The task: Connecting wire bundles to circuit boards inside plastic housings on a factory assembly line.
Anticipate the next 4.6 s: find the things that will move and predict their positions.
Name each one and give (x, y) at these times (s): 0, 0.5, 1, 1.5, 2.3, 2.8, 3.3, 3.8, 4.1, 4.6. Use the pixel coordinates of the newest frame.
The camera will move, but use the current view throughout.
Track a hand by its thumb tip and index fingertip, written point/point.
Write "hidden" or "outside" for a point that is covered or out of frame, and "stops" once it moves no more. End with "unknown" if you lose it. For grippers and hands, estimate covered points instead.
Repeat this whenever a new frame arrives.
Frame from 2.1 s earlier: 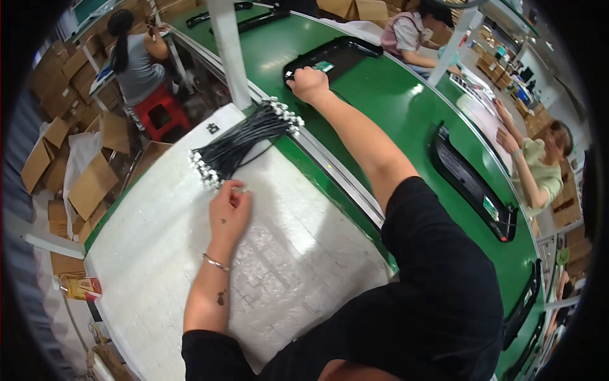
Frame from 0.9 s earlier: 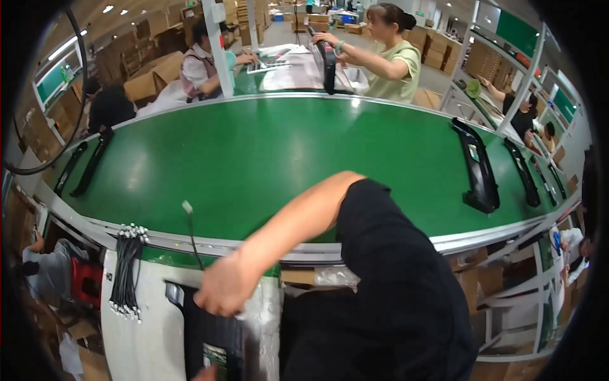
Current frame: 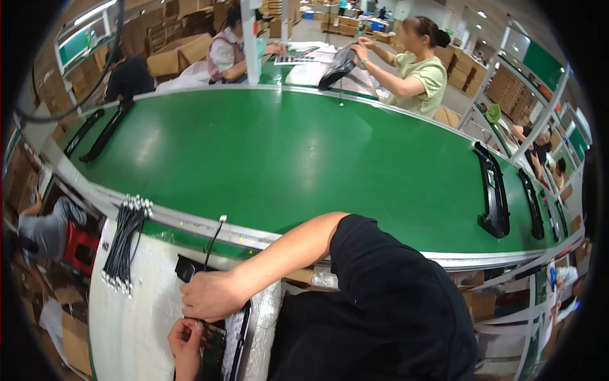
black plastic housing with circuit board: (217, 343) (217, 343) (207, 368) (197, 367) (167, 267) (244, 155) (290, 123) stops
black cable with white connectors: (206, 265) (204, 300) (213, 296) (214, 294) (250, 200) (300, 189) stops
black cable with white connectors: hidden hidden hidden hidden hidden hidden hidden (137, 297) (147, 305) (164, 324)
left hand: (198, 322)/(198, 328) (214, 316)/(218, 317) (191, 328)/(186, 318) (189, 324)/(186, 316) (158, 351)/(138, 326) (147, 312)/(137, 304) (135, 283)/(121, 283) (125, 282)/(137, 285) (143, 277)/(151, 271) (168, 303)/(173, 306)
right hand: (207, 317)/(203, 308) (225, 305)/(225, 300) (235, 311)/(234, 310) (233, 308)/(231, 309) (245, 264)/(249, 254) (240, 149)/(234, 135) (129, 265)/(123, 265) (148, 331)/(141, 343) (170, 353)/(165, 355) (154, 245)/(152, 241)

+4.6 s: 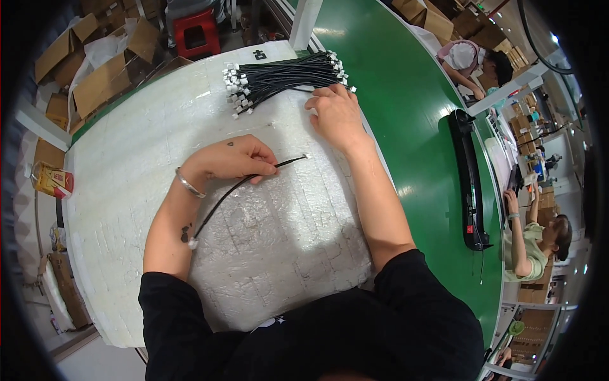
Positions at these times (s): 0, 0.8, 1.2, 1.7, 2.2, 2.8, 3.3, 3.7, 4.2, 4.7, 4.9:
black cable with white connectors: (243, 181) (338, 120) (309, 132) (299, 138) (302, 150) (302, 146) (298, 147) (298, 146) (298, 147) (327, 121) (324, 127)
left hand: (275, 172)/(272, 178) (312, 153)/(322, 148) (245, 107)/(249, 123) (237, 117)/(238, 128) (240, 127)/(235, 139) (239, 116)/(238, 133) (239, 118)/(238, 133) (239, 117)/(238, 133) (240, 119)/(242, 128) (236, 122)/(239, 123) (235, 117)/(239, 118)
right hand: (314, 114)/(313, 107) (338, 69)/(325, 62) (252, 126)/(259, 125) (246, 130)/(248, 130) (253, 135)/(256, 137) (247, 136)/(250, 135) (244, 137)/(249, 134) (242, 141)/(247, 137) (244, 140)/(249, 140) (266, 111)/(269, 97) (273, 112)/(274, 109)

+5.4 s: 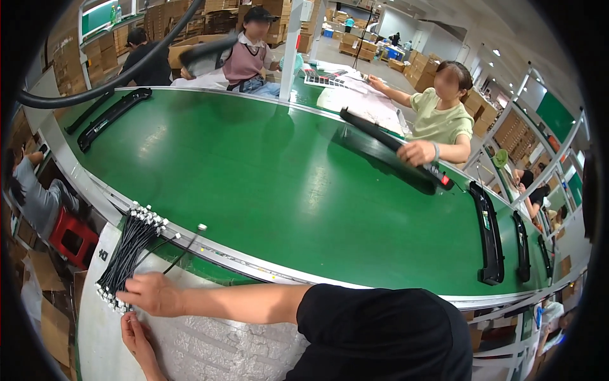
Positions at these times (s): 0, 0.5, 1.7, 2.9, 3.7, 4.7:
black plastic housing with circuit board: (207, 54) (207, 54) (270, 157) outside outside outside
black cable with white connectors: (168, 270) (184, 264) hidden (277, 301) (291, 307) (269, 280)
left hand: (132, 316)/(137, 314) (132, 310)/(140, 308) (128, 309)/(129, 306) (220, 363)/(227, 363) (224, 339)/(232, 348) (203, 341)/(196, 336)
right hand: (142, 302)/(131, 295) (157, 283)/(149, 278) (245, 144)/(246, 142) (230, 330)/(229, 326) (239, 344)/(239, 336) (256, 328)/(253, 330)

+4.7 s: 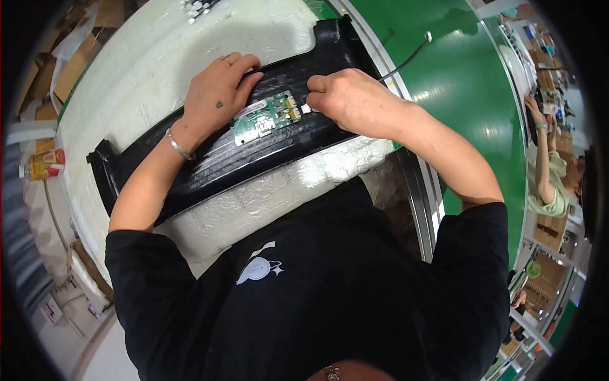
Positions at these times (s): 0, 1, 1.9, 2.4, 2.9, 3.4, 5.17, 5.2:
black plastic housing with circuit board: (238, 133) (251, 134) (489, 62) stops
black cable with white connectors: (379, 80) (515, 168) stops
black cable with white connectors: hidden hidden hidden hidden (292, 6) (247, 35) (245, 7) (249, 4)
left hand: (255, 77)/(253, 68) (253, 87)/(251, 82) (215, 44)/(208, 31) (209, 26)/(199, 11) (214, 13)/(218, 14) (199, 30)/(207, 21) (166, 23)/(175, 20) (168, 23)/(177, 19)
right hand: (328, 103)/(324, 102) (287, 174)/(287, 159) (420, 3)/outside outside (243, 23)/(231, 18) (221, 15)/(235, 0) (227, 10)/(242, 11) (229, 7)/(245, 8)

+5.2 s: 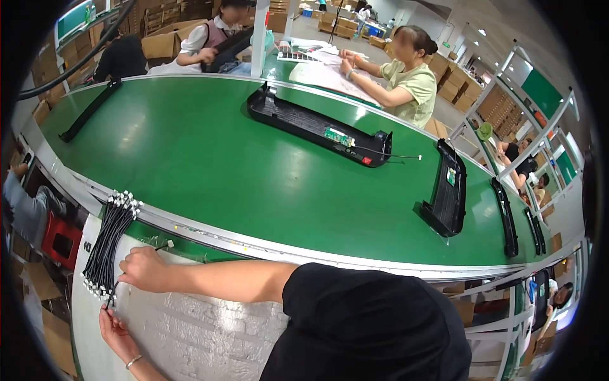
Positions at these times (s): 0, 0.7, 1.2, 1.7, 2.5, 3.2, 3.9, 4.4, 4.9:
black plastic housing with circuit board: (231, 51) (231, 51) (138, 124) (157, 114) outside outside outside outside outside
black cable with white connectors: (130, 264) (143, 259) hidden hidden (169, 317) (205, 355) (217, 344) stops
left hand: (100, 312)/(102, 304) (138, 300)/(136, 294) (154, 286)/(144, 278) (148, 285)/(147, 283) outside (186, 345)/(197, 350) (168, 349)/(156, 347) (163, 343)/(156, 339) (165, 343)/(157, 340)
right hand: (124, 283)/(132, 275) (146, 306)/(144, 302) (110, 171)/(121, 154) (123, 126)/(140, 115) (206, 322)/(190, 306) (197, 336)/(189, 332) (209, 344)/(206, 341) stops

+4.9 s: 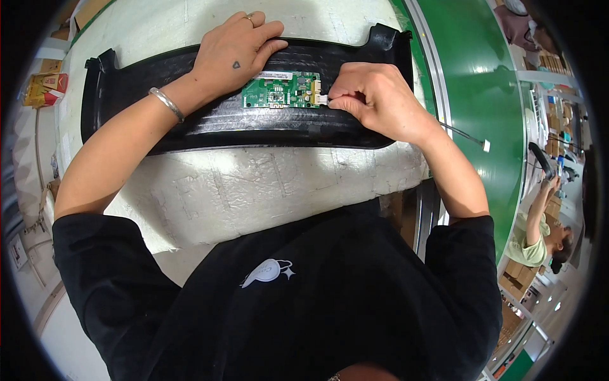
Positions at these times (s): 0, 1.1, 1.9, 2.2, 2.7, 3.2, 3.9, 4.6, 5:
black plastic housing with circuit board: (247, 100) (485, 57) (532, 101) stops
black cable with white connectors: (414, 114) (513, 168) (516, 203) stops
black cable with white connectors: hidden hidden hidden outside outside (308, 10) (338, 5) stops
left hand: (280, 43)/(275, 33) (391, 42)/(457, 27) (299, 17)/(295, 2) (300, 17)/(297, 4) outside (307, 13)/(314, 19) (307, 29)/(313, 35) (313, 39)/(313, 42) (284, 33)/(283, 39)
right hand: (335, 101)/(340, 94) (440, 121)/(455, 124) outside outside outside outside outside outside outside

